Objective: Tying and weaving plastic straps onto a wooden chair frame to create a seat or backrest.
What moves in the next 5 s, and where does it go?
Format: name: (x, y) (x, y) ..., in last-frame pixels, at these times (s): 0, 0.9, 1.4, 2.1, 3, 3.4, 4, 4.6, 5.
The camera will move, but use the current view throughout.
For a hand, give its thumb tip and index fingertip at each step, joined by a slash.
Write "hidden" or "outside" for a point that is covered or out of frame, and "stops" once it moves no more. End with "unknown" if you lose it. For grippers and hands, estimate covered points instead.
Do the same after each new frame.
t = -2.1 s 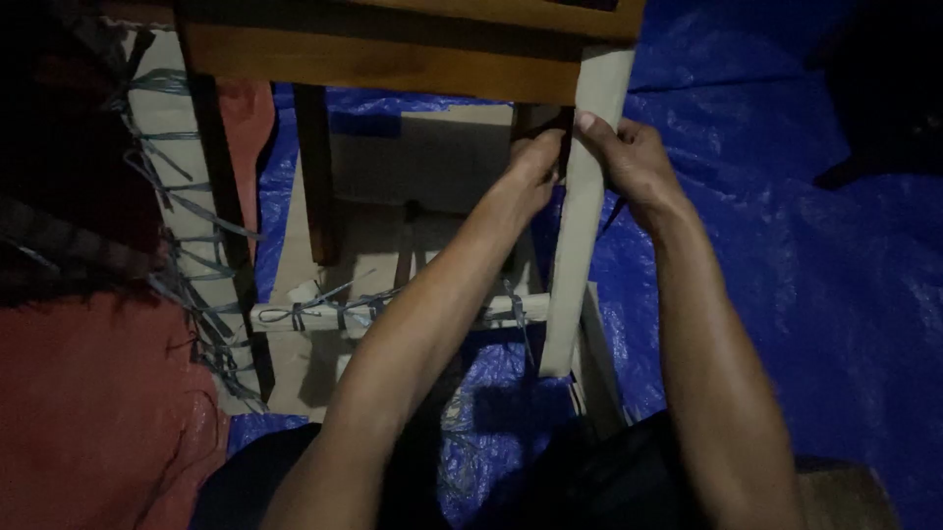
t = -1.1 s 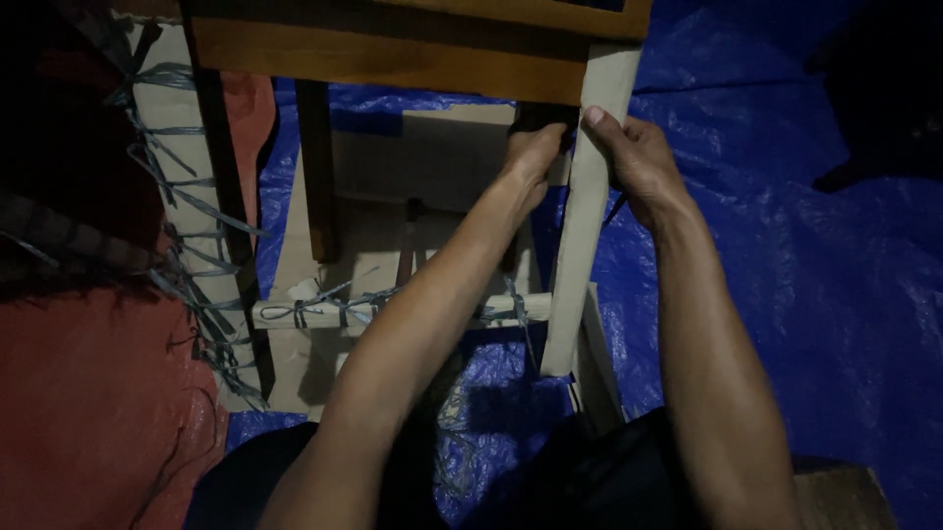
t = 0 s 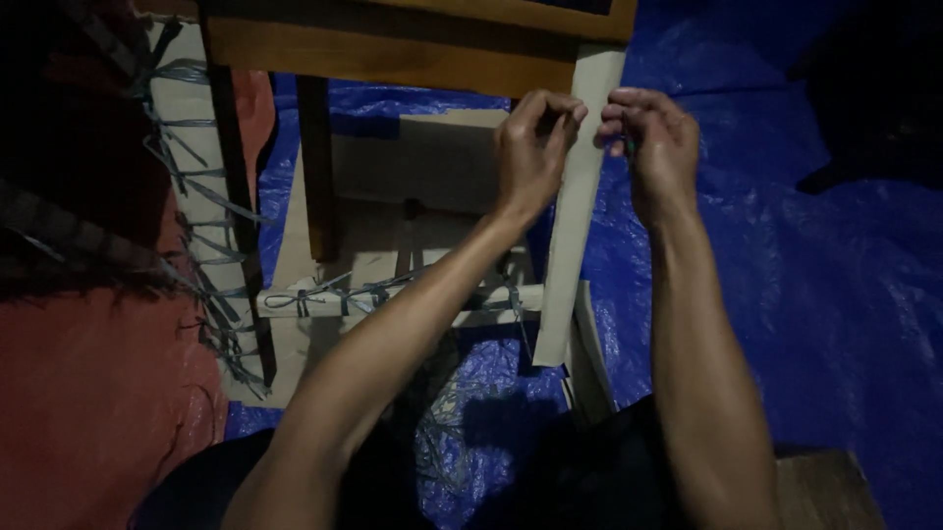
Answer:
blue-grey plastic strap: (628, 143) (595, 81) (625, 96) (619, 108) (605, 130) (602, 129) (614, 113) (615, 107) (602, 110)
left hand: (578, 113)/(575, 112) (594, 130)/(604, 115) (624, 108)/(631, 78) (589, 141)/(597, 103) (598, 88)/(576, 149) (604, 95)/(609, 127) (612, 91)/(590, 100) (607, 76)/(611, 60) (582, 100)/(572, 96)
right hand: (630, 109)/(617, 94) (606, 112)/(606, 95) (610, 116)/(598, 94) (636, 101)/(613, 104) (608, 120)/(615, 110) (611, 117)/(613, 110) (616, 109)/(620, 114) (620, 108)/(621, 113) (628, 109)/(629, 116)

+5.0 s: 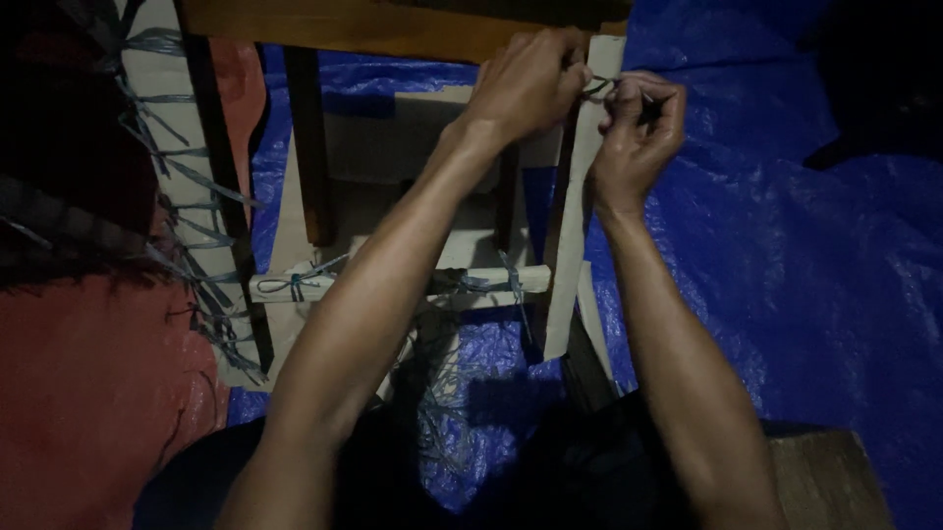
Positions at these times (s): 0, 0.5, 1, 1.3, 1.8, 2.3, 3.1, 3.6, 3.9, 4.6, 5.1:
left hand: (580, 74)/(570, 70) (553, 77)/(547, 88) (579, 114)/(566, 124) (569, 94)/(556, 108) (591, 54)/(585, 55) (593, 49)/(585, 53) (588, 60)/(578, 63) (627, 72)/(623, 65) (636, 73)/(632, 48) (597, 90)/(605, 72) (604, 78)/(595, 75)
right hand: (628, 83)/(629, 91) (622, 122)/(617, 133) (624, 109)/(616, 118) (634, 96)/(625, 109) (645, 85)/(638, 96) (619, 116)/(617, 116) (631, 75)/(626, 82) (611, 86)/(618, 72) (600, 92)/(596, 88) (620, 69)/(617, 75) (617, 64)/(624, 68)

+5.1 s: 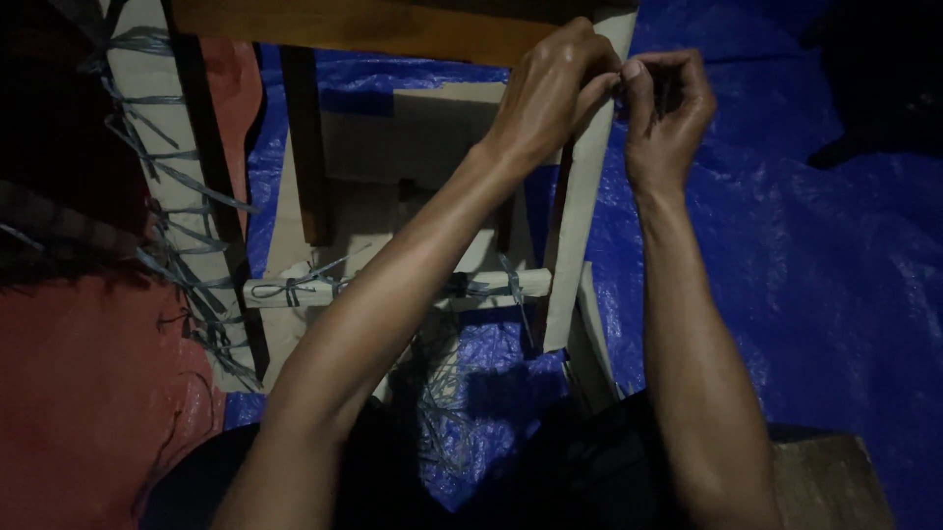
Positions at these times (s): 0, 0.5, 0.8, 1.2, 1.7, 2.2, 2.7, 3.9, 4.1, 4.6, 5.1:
left hand: (615, 75)/(607, 72) (615, 68)/(609, 65) (606, 67)/(606, 62) (597, 50)/(605, 17) (614, 80)/(602, 76) (606, 81)/(599, 76) (601, 79)/(600, 76) (584, 86)/(594, 75) (575, 86)/(586, 72) (574, 89)/(588, 52) (573, 95)/(590, 50)
right hand: (630, 61)/(637, 66) (627, 75)/(626, 68) (608, 82)/(618, 70) (626, 85)/(617, 85) (618, 84)/(606, 89) (621, 85)/(606, 87) (615, 85)/(624, 53) (614, 86)/(614, 90) (629, 90)/(628, 95) (634, 100)/(648, 61) (642, 108)/(653, 64)

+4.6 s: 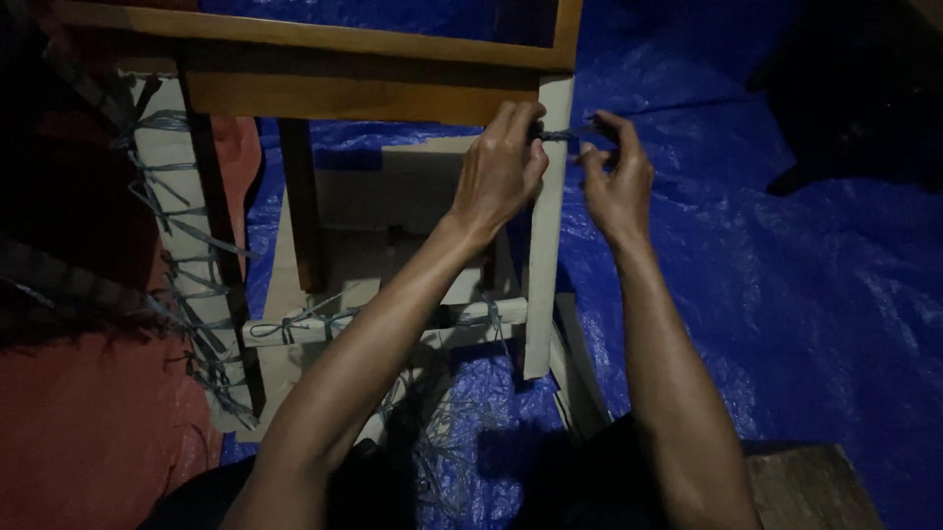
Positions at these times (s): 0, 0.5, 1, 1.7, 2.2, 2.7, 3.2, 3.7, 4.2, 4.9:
blue-grey plastic strap: hidden hidden hidden hidden hidden hidden hidden (532, 377) (559, 170) (582, 227)
left hand: (534, 143)/(542, 113) (533, 149)/(543, 112) (542, 189)/(547, 164) (500, 403)/(494, 398) (512, 413)/(504, 414) (464, 429)/(453, 436) (451, 432)/(450, 428) (508, 375)/(507, 389) (499, 182)/(501, 183) (534, 189)/(536, 154)
right hand: (589, 150)/(597, 116) (597, 156)/(603, 119) (594, 173)/(592, 173) (572, 196)/(567, 187) (575, 193)/(575, 193) (565, 198)/(569, 195) (567, 195)/(568, 194) (549, 207)/(545, 210) (614, 172)/(603, 182) (574, 177)/(561, 173)

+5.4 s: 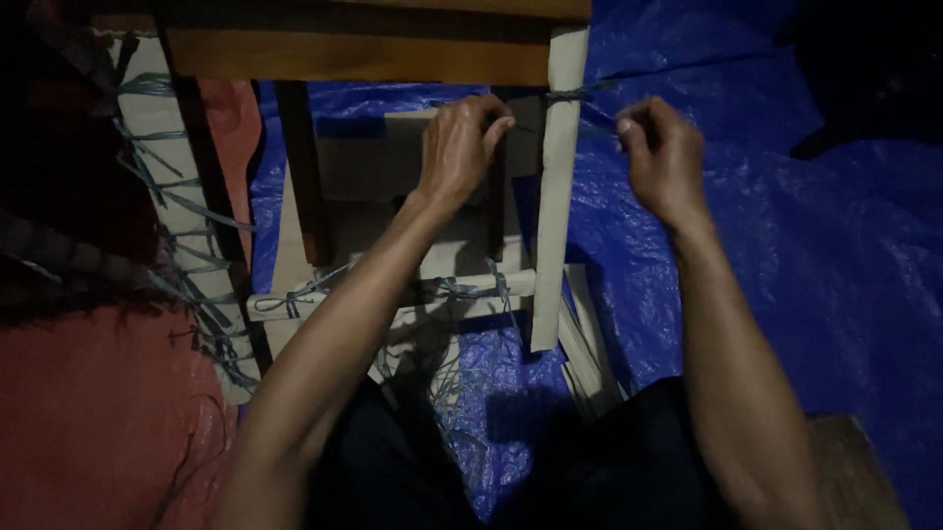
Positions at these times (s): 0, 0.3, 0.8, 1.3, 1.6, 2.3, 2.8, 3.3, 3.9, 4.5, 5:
blue-grey plastic strap: (586, 131) (522, 120) (579, 137) (555, 133) (568, 143) (560, 146) (568, 141) (570, 133) (557, 147) (560, 130) (566, 126)
left hand: (506, 125)/(502, 121) (489, 124)/(486, 115) (504, 140)/(504, 130) (554, 164)/(553, 155) (577, 133)/(571, 117) (541, 130)/(543, 135) (560, 126)/(561, 149) (548, 145)/(556, 133) (546, 132)/(544, 149) (533, 118)/(530, 127) (526, 108)/(519, 113)
right hand: (626, 126)/(622, 122) (626, 112)/(617, 94) (595, 150)/(580, 140) (570, 140)/(566, 130) (574, 154)/(569, 135) (574, 149)/(560, 132) (574, 132)/(567, 130) (572, 124)/(577, 129) (562, 141)/(561, 133) (597, 123)/(597, 129) (609, 126)/(607, 142)

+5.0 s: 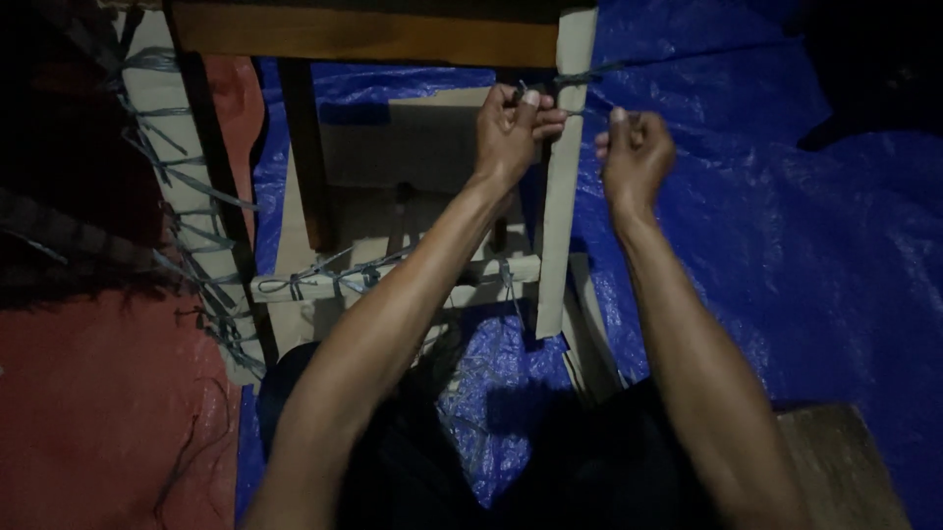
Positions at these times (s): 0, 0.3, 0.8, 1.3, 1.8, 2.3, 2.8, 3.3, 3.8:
left hand: (533, 94)/(526, 100) (531, 100)/(531, 104) (537, 102)/(527, 104) (576, 106)/(570, 101) (553, 115)/(552, 109) (551, 111)/(563, 101) (574, 120)/(571, 114) stops
right hand: (619, 113)/(617, 130) (594, 128)/(581, 126) (600, 109)/(597, 109) (582, 112)/(580, 104) (578, 104)/(572, 112) (589, 104)/(581, 108) (583, 121)/(589, 114) stops

